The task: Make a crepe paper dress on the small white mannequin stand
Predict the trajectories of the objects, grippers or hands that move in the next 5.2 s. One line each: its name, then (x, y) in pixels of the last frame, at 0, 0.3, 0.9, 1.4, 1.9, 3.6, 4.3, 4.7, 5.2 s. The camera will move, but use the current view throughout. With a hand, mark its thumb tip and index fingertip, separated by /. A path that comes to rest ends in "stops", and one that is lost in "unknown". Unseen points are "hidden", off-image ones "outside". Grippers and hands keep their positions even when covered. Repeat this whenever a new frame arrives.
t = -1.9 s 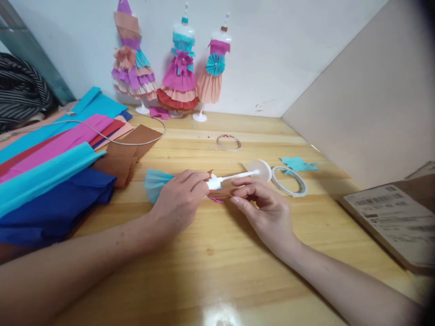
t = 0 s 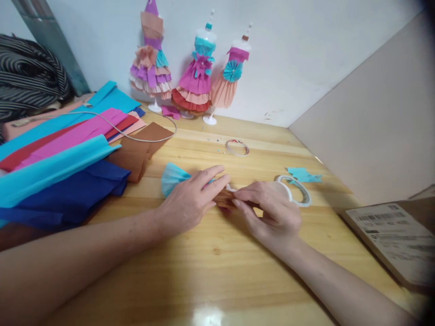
left hand: (213, 196)/(230, 179) (212, 197)/(229, 180) (217, 198)/(227, 186) (218, 197)/(226, 188) (213, 196)/(225, 165) (218, 193)/(211, 205) (216, 194)/(211, 201) (217, 193)/(213, 200) unknown
right hand: (236, 200)/(232, 203) (236, 199)/(230, 202) (237, 194)/(232, 194) (222, 205)/(215, 201) (223, 203)/(213, 202) (224, 205)/(211, 207) (240, 202)/(227, 195) (258, 177)/(251, 175) (259, 177)/(248, 175)

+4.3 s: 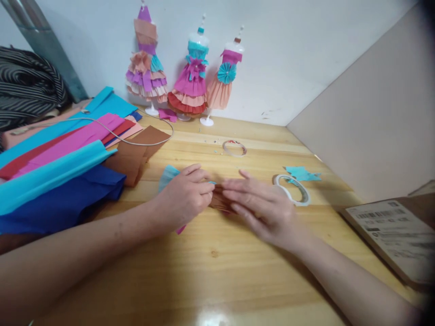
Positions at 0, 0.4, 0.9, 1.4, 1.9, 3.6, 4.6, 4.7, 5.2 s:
white mannequin stand with blue, pink and brown crepe dress: (216, 196) (219, 195) (219, 195) (220, 196) (217, 197) (220, 193) (227, 195) stops
white double-sided tape roll: (293, 189) (293, 189) (293, 189) (293, 189) (293, 189) (293, 189) (288, 189) (288, 189) (285, 184)
right hand: (236, 203)/(222, 197) (254, 178)/(247, 175) (255, 177)/(244, 176) (228, 210)/(218, 192) (223, 208)/(215, 196) (248, 188)/(233, 183) (299, 200)/(301, 199) (299, 202)/(299, 200) (301, 199)/(296, 197)

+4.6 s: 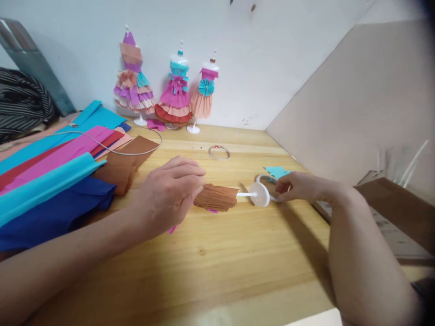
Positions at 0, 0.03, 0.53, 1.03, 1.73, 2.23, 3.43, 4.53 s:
white double-sided tape roll: (268, 187) (268, 187) (265, 183) (271, 173) (244, 178) (234, 179) (235, 179) (219, 160)
left hand: (203, 185)/(207, 190) (203, 185)/(209, 189) (208, 194)/(212, 203) (205, 194)/(211, 208) (205, 193)/(212, 183) (203, 192)/(214, 186) (200, 181)/(196, 199) (187, 173)/(177, 178)
right hand: (277, 197)/(279, 196) (277, 199)/(278, 197) (278, 195)/(274, 194) (278, 177)/(283, 181) (246, 190)/(240, 187) (238, 196)/(229, 196) (239, 195)/(238, 182) (238, 157)/(229, 160)

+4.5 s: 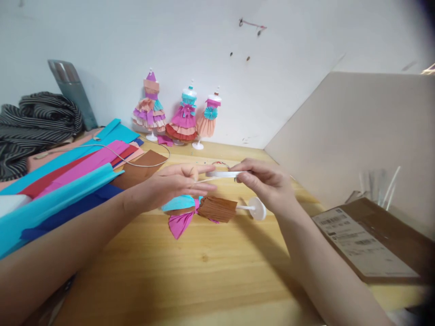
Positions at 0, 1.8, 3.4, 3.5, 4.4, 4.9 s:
white double-sided tape roll: (223, 175) (213, 178) (203, 163) (203, 162) (209, 188) (208, 195)
left hand: (199, 184)/(191, 187) (207, 190)/(192, 196) (187, 169)/(187, 174) (187, 169)/(181, 179) (200, 187)/(195, 196) unknown
right hand: (238, 173)/(230, 175) (220, 180)/(224, 187) (258, 156)/(261, 160) (254, 161)/(257, 164) (222, 212)/(215, 203) (212, 207)/(209, 213)

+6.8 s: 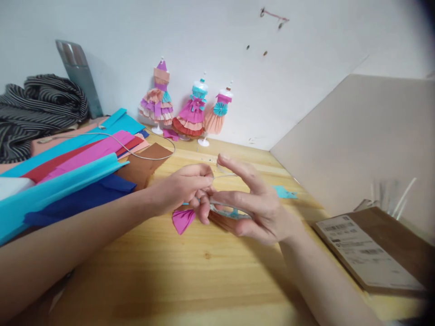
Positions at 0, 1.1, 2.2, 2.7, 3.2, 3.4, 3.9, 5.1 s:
white mannequin stand with blue, pink and brown crepe dress: (215, 217) (215, 217) (215, 217) (215, 217) (215, 217) (215, 217) (215, 217) (222, 205)
white double-sided tape roll: (230, 211) (219, 193) (234, 190) (256, 175) (253, 179) stops
short strip of white tape: hidden hidden hidden hidden (215, 172) (224, 184) (233, 195) (231, 188)
left hand: (220, 181)/(213, 184) (207, 155)/(208, 159) (209, 164)/(201, 172) (209, 161)/(200, 171) (218, 178)/(210, 187) (223, 189)/(216, 198) (230, 204)/(222, 211) (215, 208)/(218, 207)
right hand: (235, 235)/(213, 204) (173, 172)/(197, 166) (248, 199)/(238, 202) (268, 180)/(260, 178) (264, 181)/(257, 175) (251, 190)/(243, 175) (239, 190)/(232, 188) (241, 183)/(244, 191)

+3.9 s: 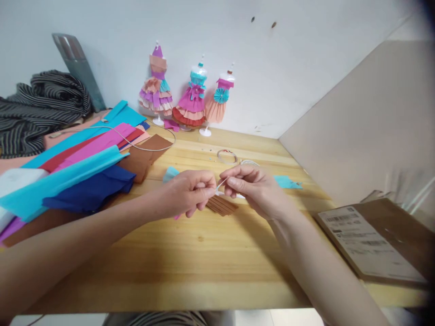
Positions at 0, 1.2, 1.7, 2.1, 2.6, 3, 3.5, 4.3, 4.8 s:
white mannequin stand with blue, pink and brown crepe dress: (214, 201) (213, 194) (209, 190) (209, 189) (208, 189) (210, 191) (200, 186) stops
short strip of white tape: (221, 184) (224, 178) (214, 187) (210, 188) (213, 185) (236, 195) (220, 189) (206, 211) (207, 225)
left hand: (217, 193)/(210, 199) (208, 197)/(212, 195) (205, 203)/(207, 204) (209, 208)/(214, 202) (207, 204)/(210, 203) (207, 193)/(206, 194) (201, 183)/(204, 189) (212, 214)/(200, 213) (197, 209)/(189, 218)
right hand: (226, 179)/(222, 178) (232, 173)/(236, 180) (221, 182)/(225, 190) (221, 185)/(219, 191) (222, 181)/(223, 188) (238, 190)/(243, 196) (225, 182)/(231, 189) (202, 196)/(207, 200) (204, 211)/(205, 213)

